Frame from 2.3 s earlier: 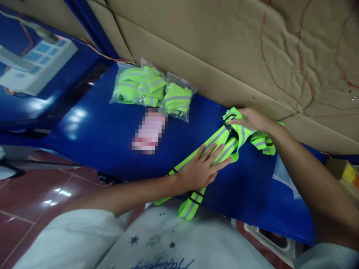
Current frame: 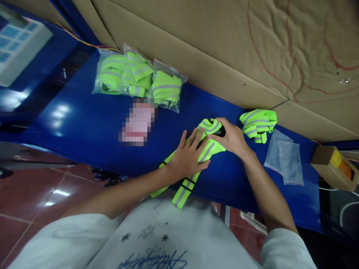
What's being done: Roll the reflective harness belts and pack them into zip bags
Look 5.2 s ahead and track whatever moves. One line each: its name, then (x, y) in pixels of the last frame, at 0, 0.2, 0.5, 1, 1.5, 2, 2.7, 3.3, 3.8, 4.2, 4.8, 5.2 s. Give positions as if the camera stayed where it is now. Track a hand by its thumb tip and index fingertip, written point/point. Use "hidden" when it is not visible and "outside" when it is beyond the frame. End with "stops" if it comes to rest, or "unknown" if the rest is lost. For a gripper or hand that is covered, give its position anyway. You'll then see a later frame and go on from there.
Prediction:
neon green reflective harness belt: (203, 149) (201, 149) (202, 150) (204, 151) (204, 149) (194, 147) (198, 151) (207, 145) (204, 145) (203, 149) (209, 150) (210, 154)
left hand: (209, 161)/(210, 138) (210, 160)/(210, 138) (207, 158)/(204, 142) (203, 158)/(207, 140) (203, 161)/(206, 142) (204, 166)/(199, 151) (192, 174)/(196, 168) (201, 170)/(209, 161) (210, 173)/(219, 166) (209, 173)/(213, 167) (199, 155)/(203, 136) (204, 162)/(207, 146)
right hand: (208, 135)/(213, 121) (209, 131)/(213, 119) (212, 138)/(203, 127) (214, 144)/(206, 139) (206, 140)/(206, 129) (205, 148)/(194, 141) (200, 151)/(197, 145) (203, 145)/(198, 128) (205, 143)/(198, 131) (208, 155)/(200, 153) (213, 166)/(202, 162) (210, 159)/(213, 135)

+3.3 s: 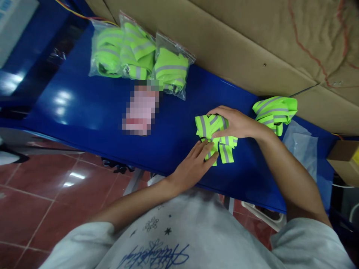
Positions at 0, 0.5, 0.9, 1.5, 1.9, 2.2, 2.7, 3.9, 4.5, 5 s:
neon green reflective harness belt: (215, 136) (212, 136) (212, 140) (218, 141) (219, 145) (216, 151) (216, 154) (217, 163) (224, 157) (217, 156)
left hand: (209, 162)/(217, 153) (217, 165)/(228, 158) (217, 165)/(221, 159) (207, 147)/(212, 125) (211, 153)/(215, 137) (212, 159)/(215, 143) (216, 164)/(217, 142) (210, 168)/(218, 138) (224, 168)/(216, 149) (217, 162)/(211, 140)
right hand: (212, 135)/(206, 116) (214, 133)/(207, 120) (217, 146)/(208, 145) (221, 158)/(211, 154) (219, 151)/(223, 125) (216, 156)/(218, 140) (212, 155)/(219, 143) (209, 171)/(207, 151) (226, 158)/(232, 145) (213, 163)/(214, 145)

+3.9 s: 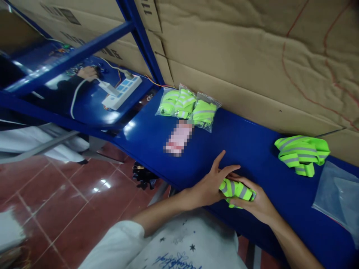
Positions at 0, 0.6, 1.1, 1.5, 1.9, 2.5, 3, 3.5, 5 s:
neon green reflective harness belt: (237, 192) (244, 187) (238, 184) (295, 191) outside (351, 231) (271, 208) (264, 209) (268, 201)
clear zip bag: (331, 188) (331, 188) (331, 188) (331, 188) (331, 188) (261, 185) (254, 167) (246, 165) (223, 169)
left hand: (230, 196)/(239, 167) (245, 199)/(236, 178) (237, 191)/(231, 168) (289, 202)/(269, 161) (321, 218)/(327, 206) (250, 206)/(251, 204) (247, 189)/(248, 194) (246, 191)/(246, 195) (254, 207)/(264, 183)
right hand: (229, 199)/(228, 179) (246, 188)/(253, 176) (233, 191)/(235, 173) (303, 193)/(302, 184) outside (358, 231)/outside (271, 206)/(270, 197) (268, 215)/(265, 200) (261, 198)/(278, 194)

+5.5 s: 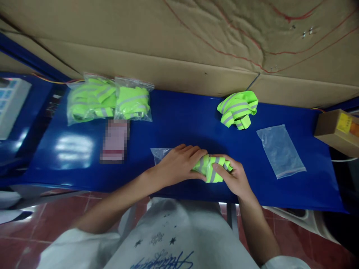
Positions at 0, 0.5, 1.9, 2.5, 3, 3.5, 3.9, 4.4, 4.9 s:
neon green reflective harness belt: (212, 167) (206, 167) (191, 163) (177, 162) (185, 160) (185, 157) (186, 154) (176, 157) (168, 158)
clear zip bag: (171, 159) (174, 163) (178, 166) (176, 156) (182, 152) (183, 149) (184, 147) (175, 149) (171, 151)
left hand: (208, 183)/(205, 156) (206, 185)/(205, 154) (205, 171)/(202, 137) (186, 137)/(181, 130) (187, 139)/(189, 138) (184, 133)/(188, 133) (182, 129)/(186, 130) (183, 129)/(187, 136) (184, 131)/(184, 141)
right hand: (213, 165)/(210, 160) (209, 162)/(207, 159) (198, 162)/(191, 150) (198, 149)/(202, 131) (207, 145)/(208, 145) (209, 142)/(212, 143) (212, 139)/(215, 143) (205, 154)/(201, 149) (199, 167)/(196, 156)

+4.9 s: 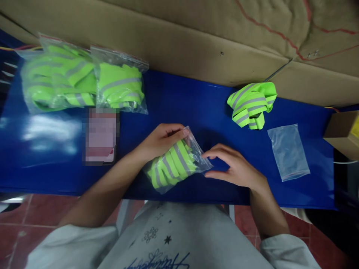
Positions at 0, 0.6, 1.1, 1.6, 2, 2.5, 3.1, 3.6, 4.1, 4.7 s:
neon green reflective harness belt: (171, 164) (185, 158) (187, 157) (191, 159) (191, 167) (193, 168) (195, 170) (193, 173) (190, 174) (191, 171)
clear zip bag: (177, 160) (187, 152) (189, 151) (192, 153) (192, 163) (194, 164) (195, 166) (193, 168) stops
left hand: (191, 131)/(190, 143) (184, 123)/(187, 127) (183, 125)/(182, 126) (187, 128)/(182, 132) (193, 137)/(192, 138) (196, 139)/(197, 139) (196, 143)/(197, 144) (199, 146)/(197, 147) (200, 149)/(196, 150) (191, 140)/(193, 142)
right hand: (207, 174)/(204, 161) (216, 148)/(217, 147) (219, 142)/(221, 146) (217, 142)/(221, 146) (211, 146)/(214, 147) (209, 147)/(210, 149) (207, 150)/(208, 152) (205, 152)/(206, 147) (207, 154)/(207, 151) (215, 152)/(214, 150)

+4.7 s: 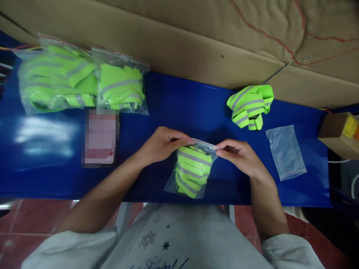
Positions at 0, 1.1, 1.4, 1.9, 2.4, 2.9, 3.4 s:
neon green reflective harness belt: (192, 171) (172, 107) (161, 90) stops
neon green reflective harness belt: (250, 105) (250, 105) (250, 105) (251, 104) (218, 167) (213, 167) (210, 170)
clear zip bag: (192, 167) (172, 106) (161, 91) stops
clear zip bag: (286, 152) (286, 152) (291, 152) (292, 146) stops
left hand: (193, 141)/(195, 142) (185, 116)/(157, 72) (185, 93)/(174, 46) (246, 118)/(247, 104) (208, 158)/(199, 160) (194, 158)/(208, 165) (204, 153)/(215, 145)
right hand: (216, 152)/(215, 150) (263, 160)/(259, 148) (289, 177)/(284, 168) (259, 125)/(259, 115) (253, 171)/(242, 155) (231, 145)/(228, 137) (246, 147)/(244, 152)

